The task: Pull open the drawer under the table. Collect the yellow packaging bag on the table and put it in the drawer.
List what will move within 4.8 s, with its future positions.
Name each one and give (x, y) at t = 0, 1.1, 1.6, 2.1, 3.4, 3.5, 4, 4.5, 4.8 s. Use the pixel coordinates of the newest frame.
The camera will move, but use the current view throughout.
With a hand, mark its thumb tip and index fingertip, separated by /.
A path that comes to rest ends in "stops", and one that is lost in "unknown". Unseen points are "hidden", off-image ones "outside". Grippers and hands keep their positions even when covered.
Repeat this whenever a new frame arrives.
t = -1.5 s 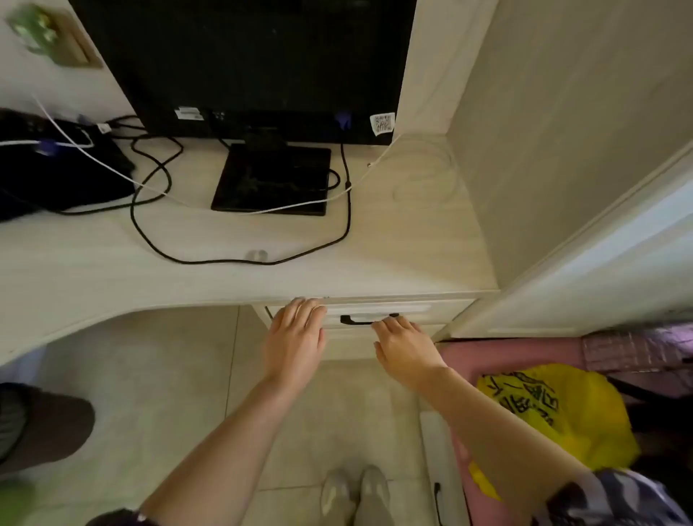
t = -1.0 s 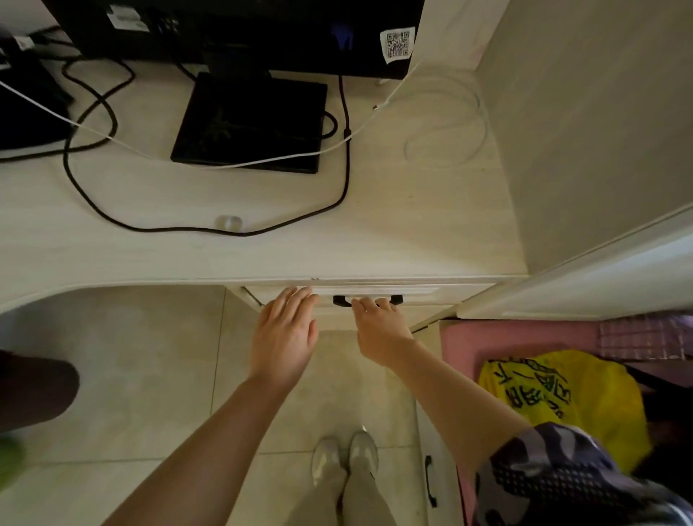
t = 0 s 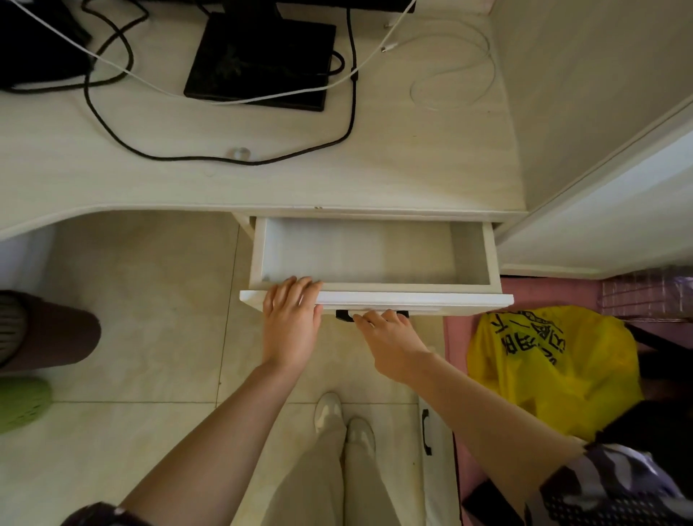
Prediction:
white wooden drawer with black handle: (375, 260) (378, 311) (380, 314) (380, 314) hidden hidden hidden hidden hidden
left hand: (315, 308)/(315, 287) (307, 416)/(312, 383) (207, 481)/(208, 448) outside outside outside outside outside outside
right hand: (382, 344)/(358, 311) (387, 443)/(373, 407) (305, 433)/(301, 408) (13, 466)/(36, 440) outside outside outside outside outside

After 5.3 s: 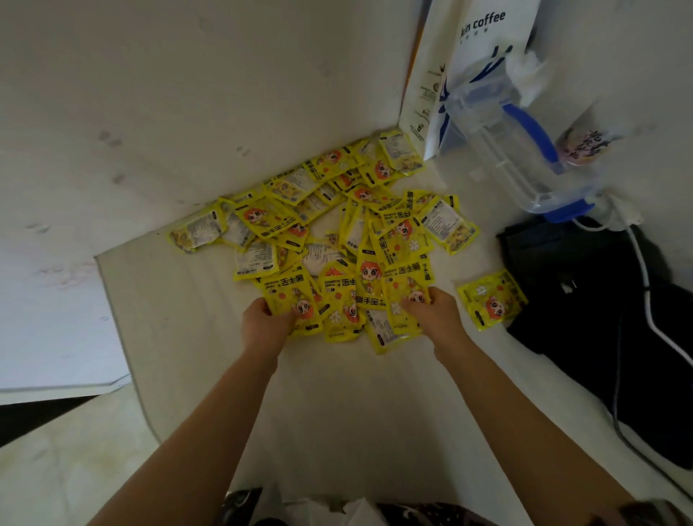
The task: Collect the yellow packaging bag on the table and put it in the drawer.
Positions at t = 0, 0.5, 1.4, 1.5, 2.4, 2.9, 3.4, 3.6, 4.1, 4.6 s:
bunch of yellow packets: (292, 303) (301, 296) (290, 303) (297, 309) (324, 313) (323, 326) (322, 344) (328, 354) (320, 417) outside
bunch of yellow packets: (408, 295) (385, 274) (412, 302) (422, 311) (403, 307) (399, 314) (425, 347) (436, 370) (426, 502) outside
left hand: (298, 310)/(287, 306) (306, 299)/(297, 297) (294, 304)/(282, 299) (300, 308)/(283, 300) (321, 313)/(316, 303) (324, 323)/(312, 315) (326, 342)/(313, 336) (330, 356)/(320, 348) (318, 417)/(316, 400) outside
right hand: (399, 299)/(406, 303) (379, 274)/(385, 272) (409, 295)/(412, 291) (420, 304)/(428, 299) (399, 304)/(408, 303) (396, 312)/(404, 303) (425, 340)/(432, 330) (436, 365)/(445, 356) (432, 497)/(444, 495) outside

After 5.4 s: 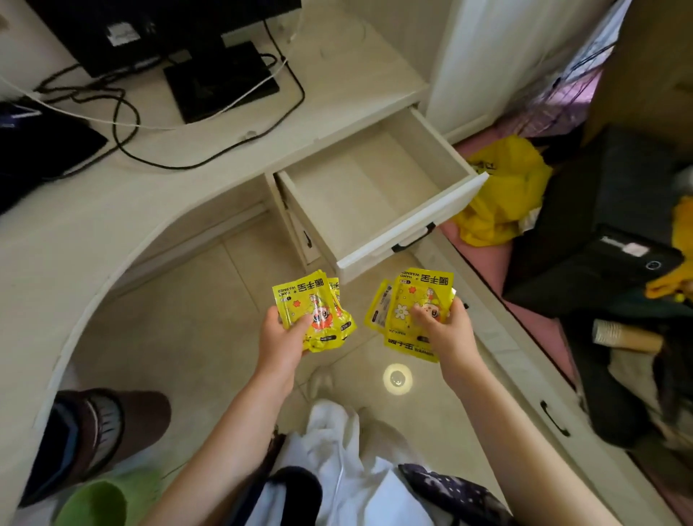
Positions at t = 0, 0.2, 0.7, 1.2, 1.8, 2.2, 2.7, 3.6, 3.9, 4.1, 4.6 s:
bunch of yellow packets: (311, 311) (333, 276) (342, 208) (345, 215) (351, 235) (352, 228) (347, 226) (347, 226) (347, 226) hidden hidden
bunch of yellow packets: (417, 311) (437, 279) (423, 186) (394, 179) (383, 209) (383, 207) (378, 204) (378, 204) (378, 204) (378, 204) hidden
left hand: (310, 315)/(302, 309) (332, 278)/(325, 272) (342, 207)/(334, 204) (348, 211)/(337, 215) (350, 234)/(343, 236) (343, 236)/(339, 235) (347, 209)/(337, 205) (255, 332)/(243, 331) (158, 387)/(149, 385) (99, 411)/(92, 409) outside
right hand: (413, 304)/(424, 295) (434, 272)/(444, 263) (420, 178)/(427, 170) (392, 171)/(395, 167) (382, 204)/(387, 199) (397, 198)/(398, 191) (404, 172)/(399, 168) (285, 259)/(276, 257) (200, 294)/(195, 293) (150, 307)/(153, 306) (21, 294)/(22, 291)

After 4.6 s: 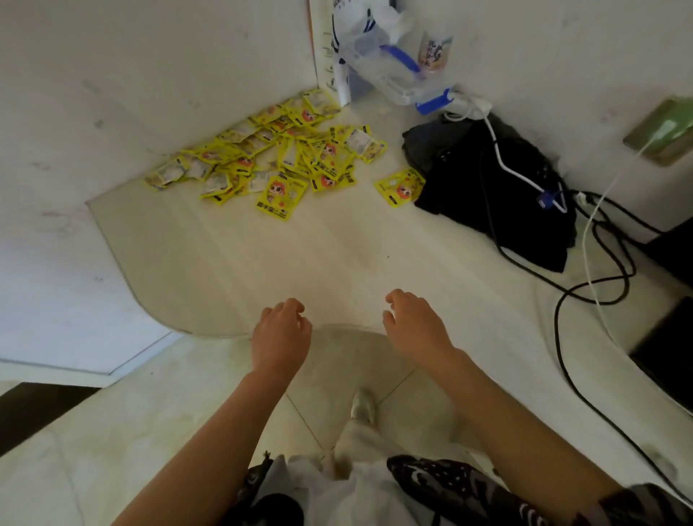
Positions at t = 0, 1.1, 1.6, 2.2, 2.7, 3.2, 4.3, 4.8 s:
bunch of yellow packets: (281, 193) (282, 191) (287, 200) (269, 210) (209, 179) (218, 186) (205, 175) (209, 158)
bunch of yellow packets: (401, 187) (398, 186) (390, 194) (352, 175) (338, 158) (338, 156) (322, 151) (309, 122)
left hand: (301, 314)/(300, 306) (280, 189)/(269, 180) (290, 198)/(267, 189) (272, 207)/(258, 203) (217, 174)/(206, 170) (220, 173)/(211, 181) (205, 165)/(190, 167) (214, 148)/(206, 154)
right hand: (387, 306)/(388, 296) (400, 195)/(387, 172) (398, 187)/(388, 178) (337, 171)/(348, 168) (335, 151)/(337, 151) (333, 150)/(336, 148) (319, 142)/(318, 142) (308, 116)/(305, 118)

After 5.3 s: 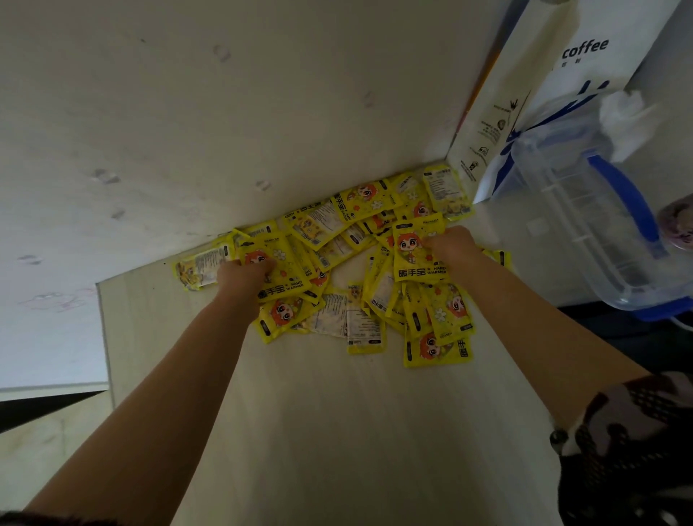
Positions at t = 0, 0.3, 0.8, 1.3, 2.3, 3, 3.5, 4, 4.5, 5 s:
bunch of yellow packets: (271, 264) (264, 289) (262, 305) (260, 318) (336, 460) outside outside outside outside outside
bunch of yellow packets: (420, 248) (423, 250) (423, 249) (427, 244) (464, 454) outside outside outside hidden hidden
left hand: (278, 261)/(266, 261) (266, 284)/(257, 279) (260, 299)/(252, 297) (255, 313)/(250, 310) (325, 452)/(325, 439) outside outside outside outside outside
right hand: (423, 245)/(422, 238) (428, 243)/(432, 245) (417, 245)/(432, 244) (421, 239)/(441, 241) (487, 450)/(480, 436) outside outside outside unknown

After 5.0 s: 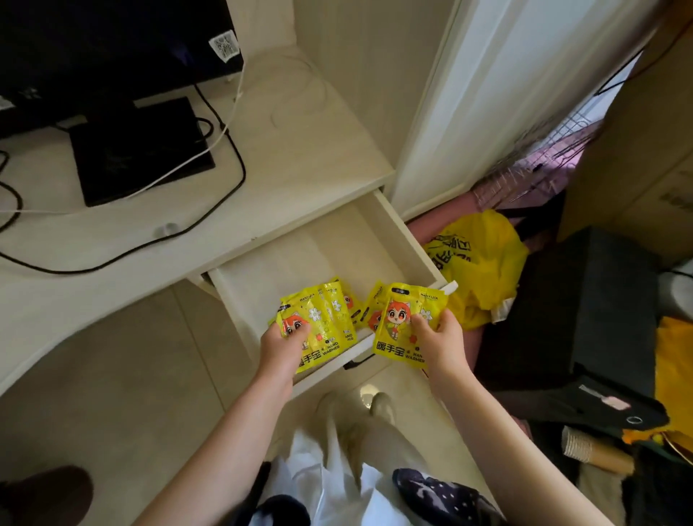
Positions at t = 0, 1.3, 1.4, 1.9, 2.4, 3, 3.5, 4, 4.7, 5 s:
bunch of yellow packets: (317, 323) (342, 301) (342, 300) (337, 298) (337, 298) (337, 298) hidden hidden hidden hidden
bunch of yellow packets: (406, 323) (384, 283) (384, 280) (376, 280) (376, 280) (376, 280) hidden hidden hidden hidden
left hand: (308, 323)/(306, 318) (342, 301)/(330, 306) (336, 303)/(325, 306) (312, 320)/(305, 316) (284, 400)/(275, 391) outside outside outside outside outside
right hand: (416, 311)/(418, 309) (394, 278)/(390, 280) (396, 277)/(394, 280) (390, 271)/(389, 264) (323, 326)/(320, 322) (160, 505)/(161, 487) outside outside outside outside

